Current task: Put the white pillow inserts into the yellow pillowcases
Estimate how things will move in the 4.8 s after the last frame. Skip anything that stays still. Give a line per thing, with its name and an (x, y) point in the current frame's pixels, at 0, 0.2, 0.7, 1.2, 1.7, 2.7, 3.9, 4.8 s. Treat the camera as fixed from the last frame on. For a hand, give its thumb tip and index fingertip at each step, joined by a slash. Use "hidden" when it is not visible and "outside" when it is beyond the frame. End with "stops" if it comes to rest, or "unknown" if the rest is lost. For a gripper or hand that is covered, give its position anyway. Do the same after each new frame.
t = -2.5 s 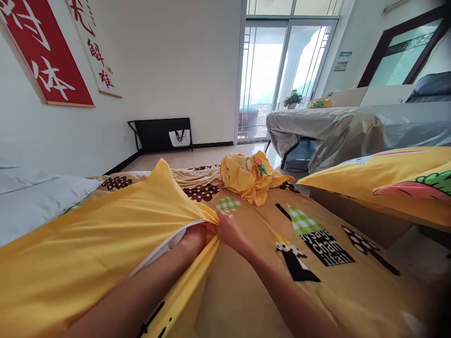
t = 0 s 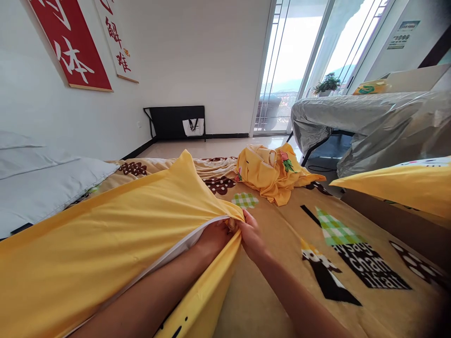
white pillow insert: (176, 251) (176, 251) (176, 251) (176, 250) (176, 251) (177, 251) (176, 251) (180, 283)
left hand: (230, 233)/(240, 227) (230, 233)/(239, 230) (234, 233)/(239, 232) (232, 234)/(237, 229) (231, 234)/(238, 227) (231, 232)/(237, 228) (228, 231)/(234, 229) (225, 224)/(230, 224)
right hand: (233, 217)/(232, 213) (233, 218)/(233, 215) (240, 222)/(239, 222) (239, 222)/(239, 222) (239, 221)/(239, 221) (239, 221)/(239, 222) (234, 220)/(236, 222) (235, 224)/(235, 224)

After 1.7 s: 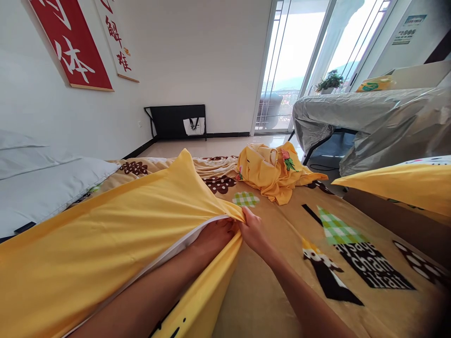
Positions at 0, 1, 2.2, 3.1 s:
white pillow insert: (176, 250) (177, 250) (177, 250) (180, 282)
left hand: (231, 233)/(238, 227) (231, 231)/(237, 228) (228, 230)/(234, 229) (225, 224)/(230, 223)

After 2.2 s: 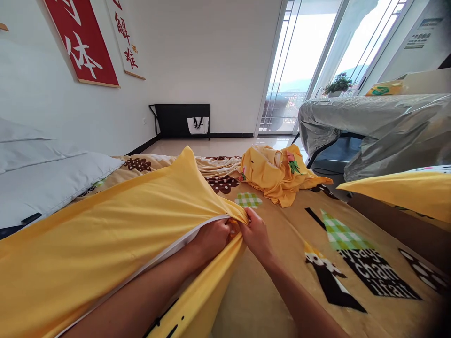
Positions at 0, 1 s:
white pillow insert: (180, 247) (182, 278)

